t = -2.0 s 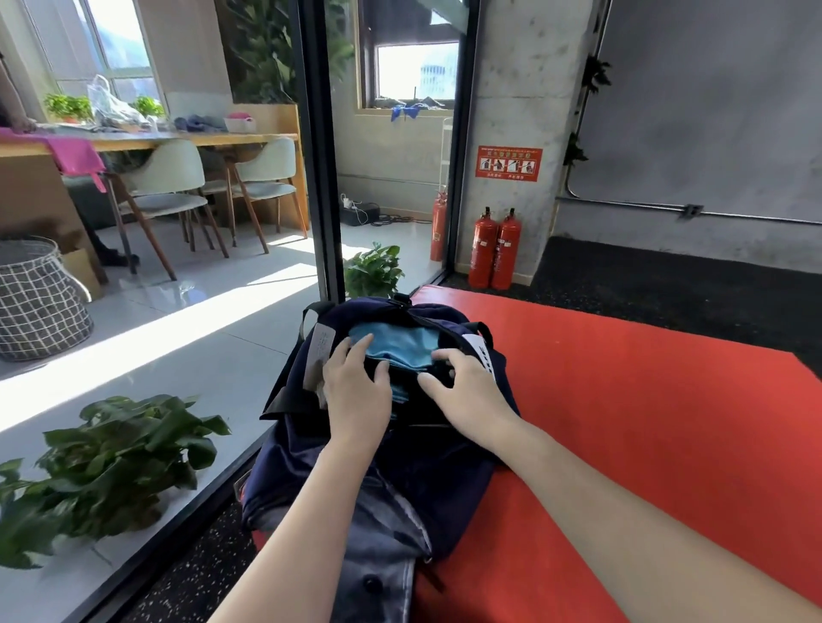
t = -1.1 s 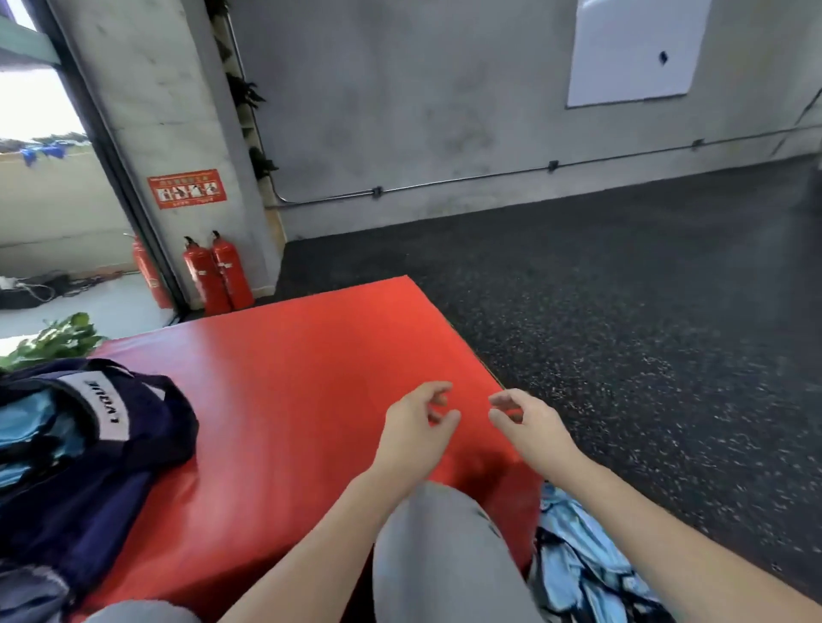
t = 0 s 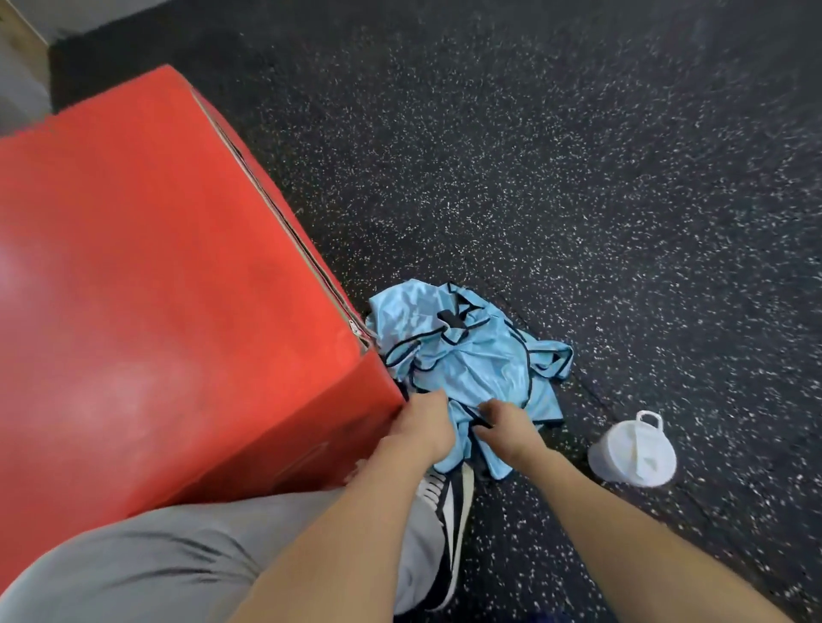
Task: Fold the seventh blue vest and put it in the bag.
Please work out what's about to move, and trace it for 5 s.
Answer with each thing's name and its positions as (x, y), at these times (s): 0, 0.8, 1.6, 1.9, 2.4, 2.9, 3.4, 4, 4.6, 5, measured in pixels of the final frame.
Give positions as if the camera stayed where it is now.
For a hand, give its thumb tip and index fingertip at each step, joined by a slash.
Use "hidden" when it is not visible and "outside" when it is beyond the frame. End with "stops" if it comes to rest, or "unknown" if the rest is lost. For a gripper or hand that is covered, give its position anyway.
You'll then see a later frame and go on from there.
light blue vest with black trim: (465, 385) (474, 393) (362, 142) hidden hidden hidden hidden hidden hidden hidden
left hand: (438, 420)/(442, 405) (449, 400)/(449, 370) unknown
right hand: (477, 431)/(483, 420) (497, 369)/(501, 376) unknown

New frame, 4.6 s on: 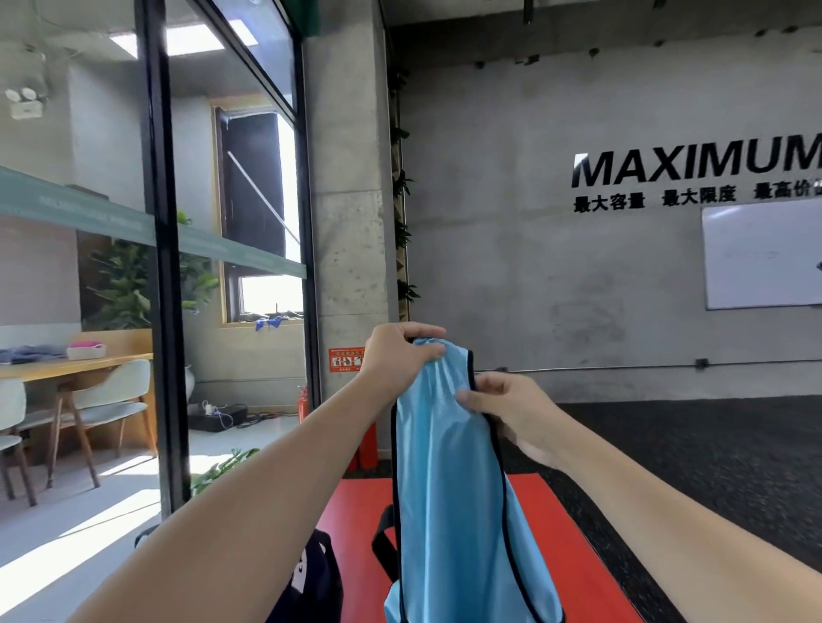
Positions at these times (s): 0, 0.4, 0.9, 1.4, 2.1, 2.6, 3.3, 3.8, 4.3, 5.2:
light blue vest with black trim: (456, 501) (449, 471) (447, 455) (446, 456) (455, 486) (459, 563) outside outside (473, 600) (471, 588)
left hand: (447, 346)/(447, 332) (408, 293)/(410, 281) (371, 261)/(371, 247) (346, 266)/(347, 252) (372, 369)/(375, 360) (397, 449)/(394, 434) (428, 622)/(433, 602) outside/(416, 605) (429, 597)/(422, 570) outside
right hand: (456, 396)/(453, 391) (499, 402)/(497, 401) (559, 389)/(550, 384) (575, 346)/(590, 350) (552, 374)/(540, 371) (500, 452)/(502, 434) outside/(508, 606) outside/(519, 596) (509, 586)/(515, 565) outside

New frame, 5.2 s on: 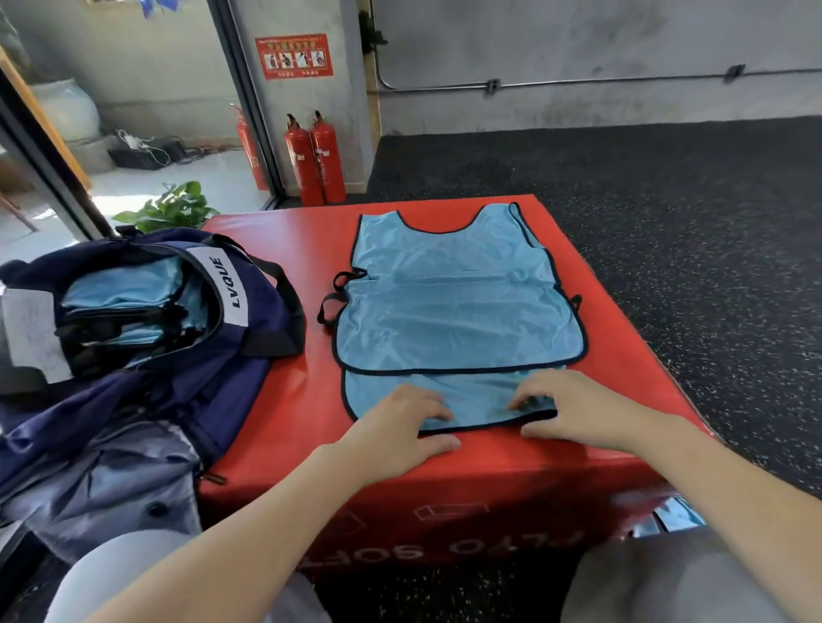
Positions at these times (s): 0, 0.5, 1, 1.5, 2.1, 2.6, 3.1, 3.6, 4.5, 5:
light blue vest with black trim: (456, 315) (458, 305) (461, 294) (460, 285) (459, 324) (452, 321) (449, 318) (459, 317) (462, 326) (463, 331)
left hand: (461, 437)/(453, 411) (451, 403)/(448, 405) (361, 353)/(369, 349) (319, 339)/(334, 335) (351, 443)/(346, 453) (393, 388)/(394, 382) (433, 359)/(431, 365) (430, 348)/(435, 346) (311, 399)/(348, 399) (373, 448)/(366, 435)
right hand: (519, 433)/(509, 411) (534, 406)/(538, 404) (597, 364)/(591, 356) (637, 337)/(618, 334) (619, 423)/(610, 419) (511, 384)/(508, 379) (474, 386)/(482, 380) (483, 352)/(480, 349) (600, 385)/(576, 395) (598, 427)/(602, 428)

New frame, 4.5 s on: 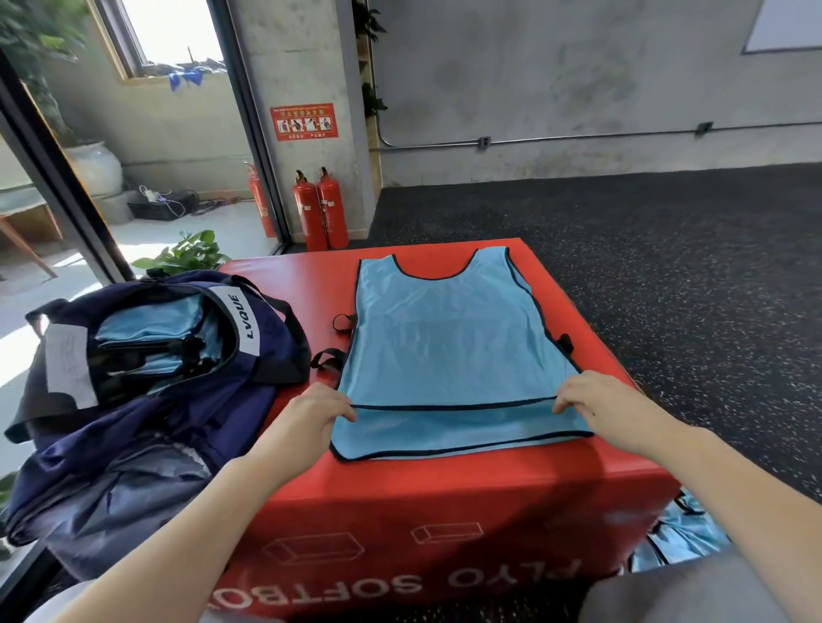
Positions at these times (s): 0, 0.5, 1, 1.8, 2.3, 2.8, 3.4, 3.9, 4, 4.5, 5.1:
light blue vest with black trim: (452, 353) (453, 358) (447, 340) (463, 105) (434, 217) (429, 329) (437, 265) (420, 87) (418, 127) (440, 358) (452, 397)
left hand: (315, 421)/(349, 421) (371, 465)/(365, 455) (322, 382)/(340, 374) outside outside (305, 252)/(322, 244) (339, 148)/(339, 154) (270, 27)/(284, 22) (267, 95)/(282, 87) (285, 366)/(288, 360) (328, 326)/(330, 325)
right hand: (580, 406)/(559, 416) (579, 445)/(583, 446) (585, 391)/(578, 386) outside outside (558, 250)/(544, 243) (534, 138)/(538, 141) (565, 4)/(569, 7) (556, 78)/(559, 75) (587, 345)/(582, 345) (576, 311)/(560, 304)

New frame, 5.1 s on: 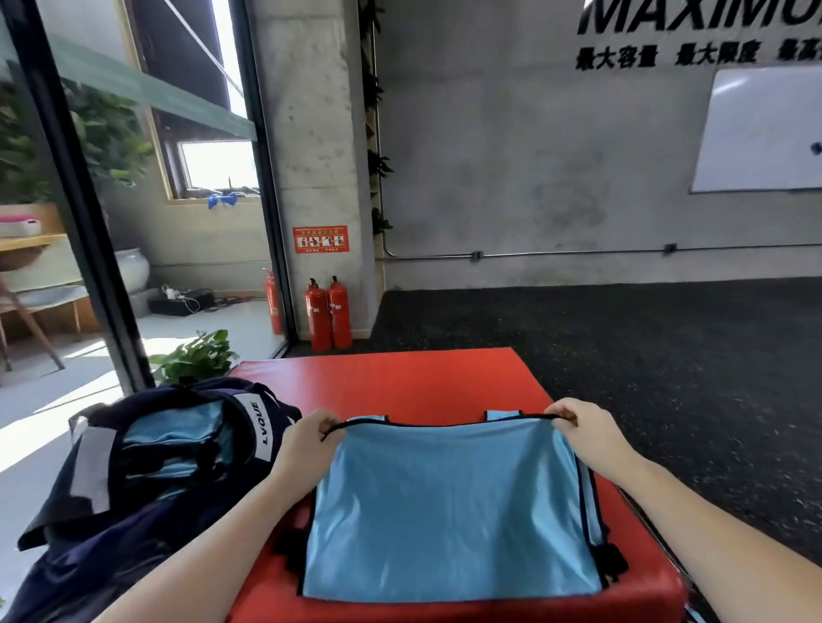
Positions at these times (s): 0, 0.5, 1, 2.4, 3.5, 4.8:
light blue vest with black trim: (450, 507) (453, 518) (455, 548) (444, 506) (446, 501) (462, 467)
left hand: (340, 435)/(341, 434) (353, 459)/(355, 456) (351, 477)/(355, 474) (356, 425)/(349, 434) (375, 501)/(355, 476) (402, 485)/(385, 461)
right hand: (558, 425)/(543, 419) (522, 456)/(524, 450) (542, 471)/(542, 470) (529, 418)/(528, 417) (513, 493)/(529, 463) (504, 483)/(522, 467)

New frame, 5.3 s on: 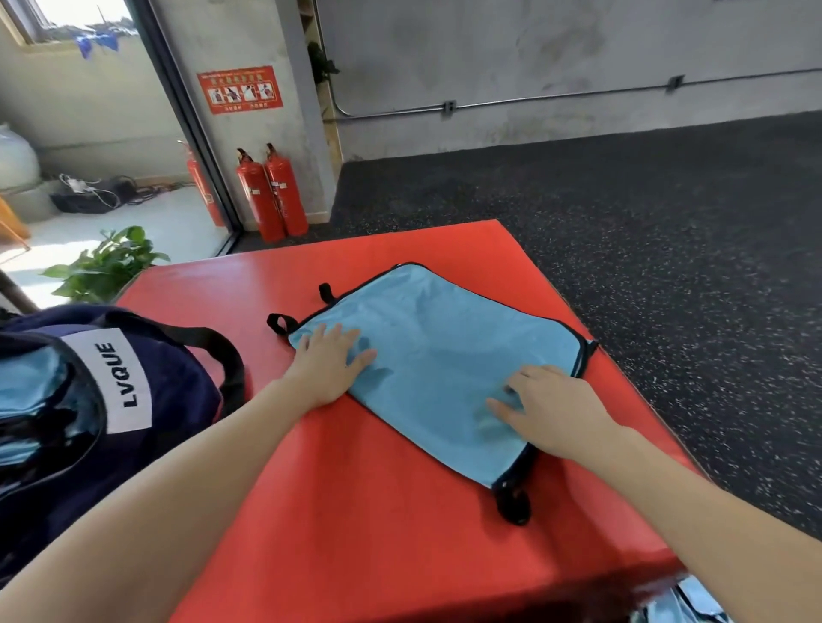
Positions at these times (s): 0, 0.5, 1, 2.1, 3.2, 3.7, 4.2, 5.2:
light blue vest with black trim: (439, 362) (445, 362) (422, 415) (396, 426) (407, 520) (409, 431) (410, 424) (408, 417)
left hand: (374, 348)/(354, 333) (524, 474)/(509, 470) (373, 566)/(369, 558) (319, 578)/(313, 557) (257, 589)/outside (273, 378)/(280, 366) (305, 389)/(304, 387) (310, 352)/(289, 339)
right hand: (489, 399)/(511, 395) (534, 417)/(539, 420) (548, 440)/(542, 444) (537, 495)/(531, 494) (569, 506)/(563, 518) (508, 339)/(495, 337) (464, 354)/(461, 356) (445, 335)/(452, 325)

